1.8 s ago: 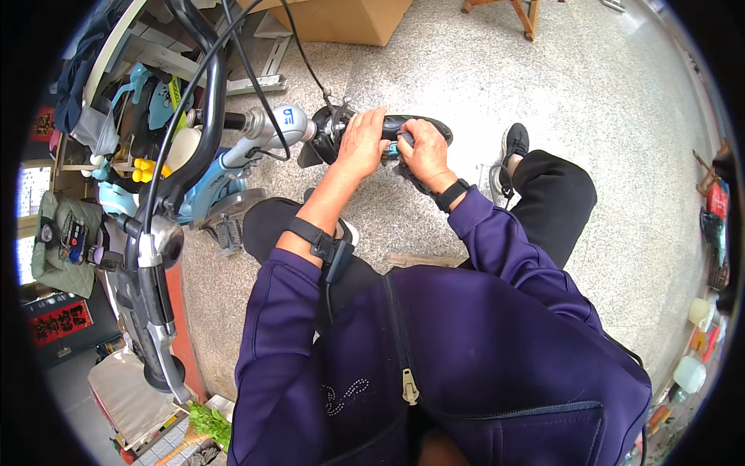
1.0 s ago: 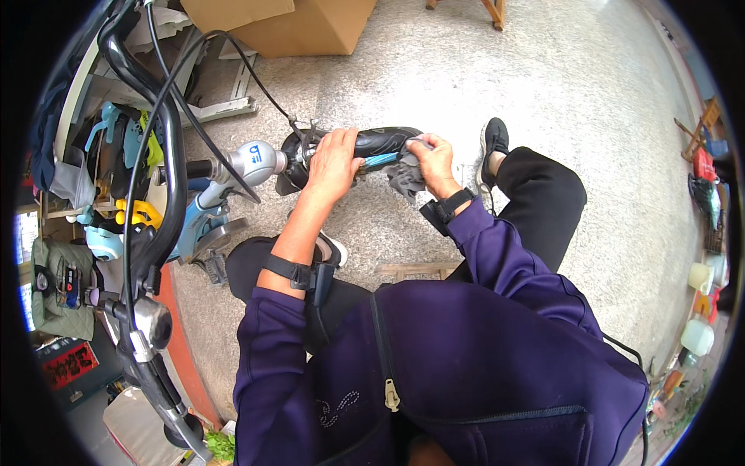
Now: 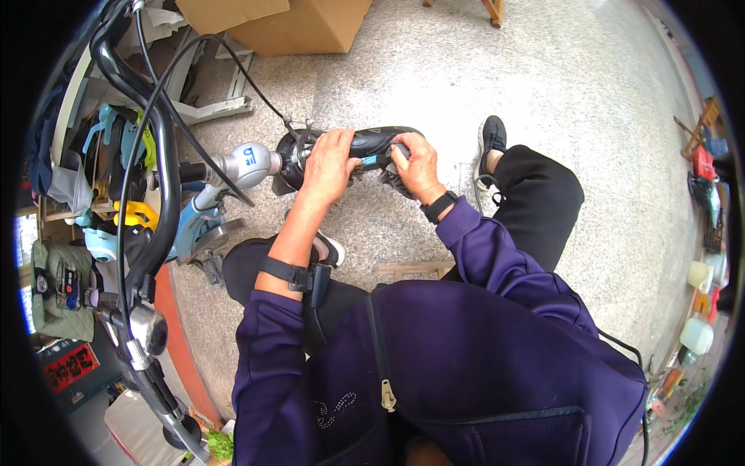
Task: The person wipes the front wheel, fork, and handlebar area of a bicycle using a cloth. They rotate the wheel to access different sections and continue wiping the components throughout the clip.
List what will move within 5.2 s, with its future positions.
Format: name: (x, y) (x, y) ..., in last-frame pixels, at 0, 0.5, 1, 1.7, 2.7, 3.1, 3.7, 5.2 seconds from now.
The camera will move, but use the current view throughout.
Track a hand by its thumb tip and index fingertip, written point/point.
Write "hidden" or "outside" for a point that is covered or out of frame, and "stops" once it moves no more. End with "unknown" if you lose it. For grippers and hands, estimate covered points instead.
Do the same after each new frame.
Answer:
grey cloth: (396, 178) (395, 179) (394, 179) (404, 203) (410, 179) (399, 187) (409, 188) (407, 185)
right hand: (394, 148)/(397, 142) (393, 145)/(397, 140) (396, 143)/(400, 142) (398, 165)/(401, 163) (404, 149)/(405, 144) (396, 160)/(395, 154) (405, 155)/(402, 150) (415, 150)/(416, 151)

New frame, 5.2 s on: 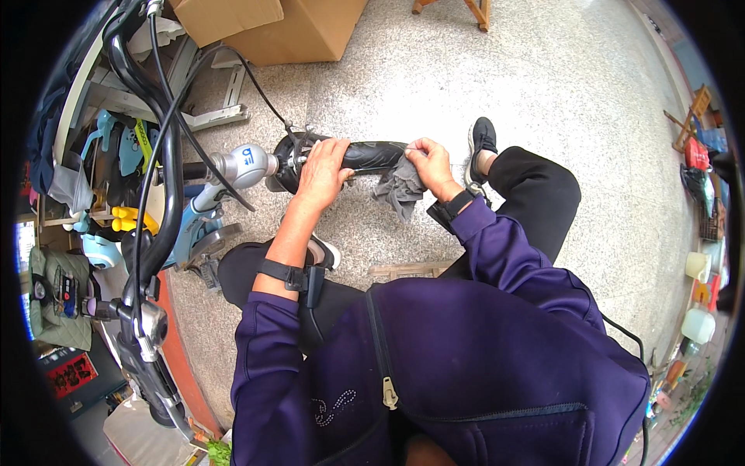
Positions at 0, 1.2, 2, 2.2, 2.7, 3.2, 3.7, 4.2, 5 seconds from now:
grey cloth: (399, 186) (406, 170) (381, 200) (375, 202) (379, 199) (390, 180) (378, 199) (387, 180) (394, 171)
light blue bicycle with black front wheel: (364, 157) (321, 165) (372, 150) (372, 150) (373, 149) (372, 146) (372, 147) (371, 147) (370, 154)
left hand: (348, 171)/(347, 139) (370, 176)/(368, 161) (364, 167)/(362, 136) stops
right hand: (407, 152)/(407, 153) (433, 132)/(419, 134) (381, 164)/(385, 165) (377, 166)/(380, 165) (383, 162)/(385, 161) (399, 147)/(402, 146) (378, 162)/(381, 164) (389, 154)/(393, 153) (393, 140)/(396, 139)

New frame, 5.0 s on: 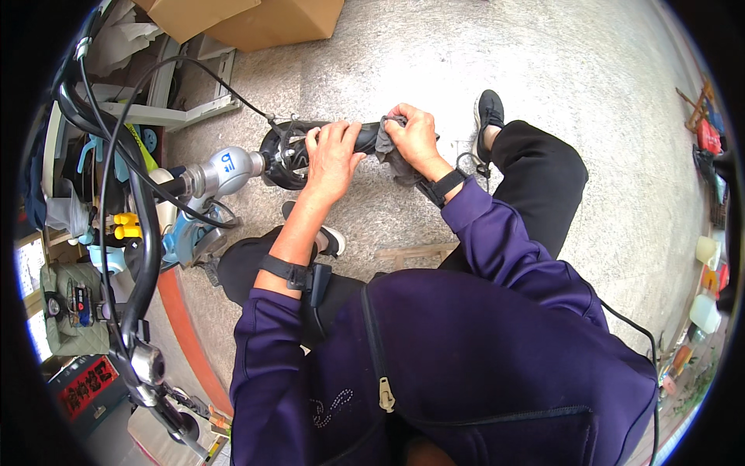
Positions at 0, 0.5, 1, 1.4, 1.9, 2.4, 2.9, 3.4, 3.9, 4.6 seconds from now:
grey cloth: (393, 154) (393, 162) (394, 181) (410, 172) (414, 185) (415, 182) (415, 190) (420, 186) (418, 192) (414, 188)
light blue bicycle with black front wheel: (365, 139) (366, 135) (367, 137) (368, 156) (368, 164) (367, 164) (366, 167) stops
left hand: (360, 156)/(358, 121) (358, 152)/(354, 119) (357, 155)/(354, 121) (356, 175)/(359, 142) (354, 183)/(361, 153) (353, 184)/(361, 153) (352, 190)/(362, 158) unknown
right hand: (390, 121)/(393, 119) (400, 124)/(403, 125) (396, 132)/(399, 131) (394, 147)/(392, 141) (404, 167)/(402, 162) (393, 160)/(393, 155) (395, 167)/(395, 165) (405, 166)/(402, 162) (391, 162)/(386, 158) (389, 170)/(387, 166)

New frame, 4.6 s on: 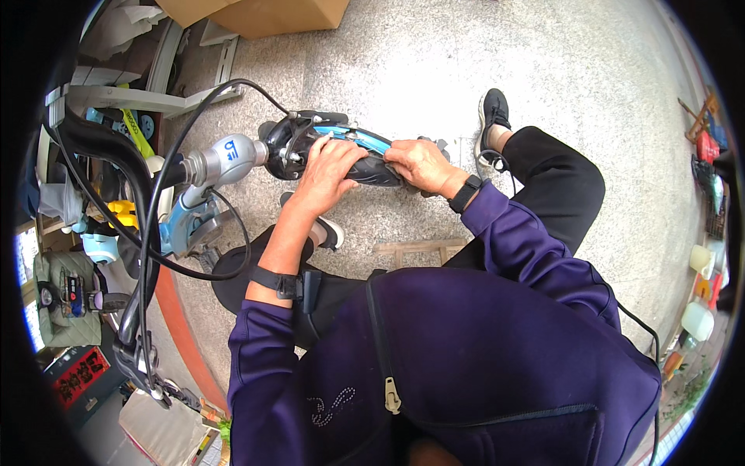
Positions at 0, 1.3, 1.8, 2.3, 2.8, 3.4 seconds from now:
grey cloth: (419, 184) (434, 158) (431, 160) (427, 152) (409, 192) (409, 158)
light blue bicycle with black front wheel: (369, 164) (361, 155) (361, 158) (365, 157) (366, 156) (330, 143)
left hand: (352, 185)/(365, 154) (356, 176)/(359, 128) (357, 179)/(361, 131) (357, 178)/(361, 130) (358, 177)/(361, 128) (347, 175)/(327, 156)
right hand: (394, 164)/(393, 160) (386, 175)/(374, 161) (387, 175)/(373, 161) (393, 176)/(381, 163) (400, 166)/(387, 155) (361, 170)/(347, 152)

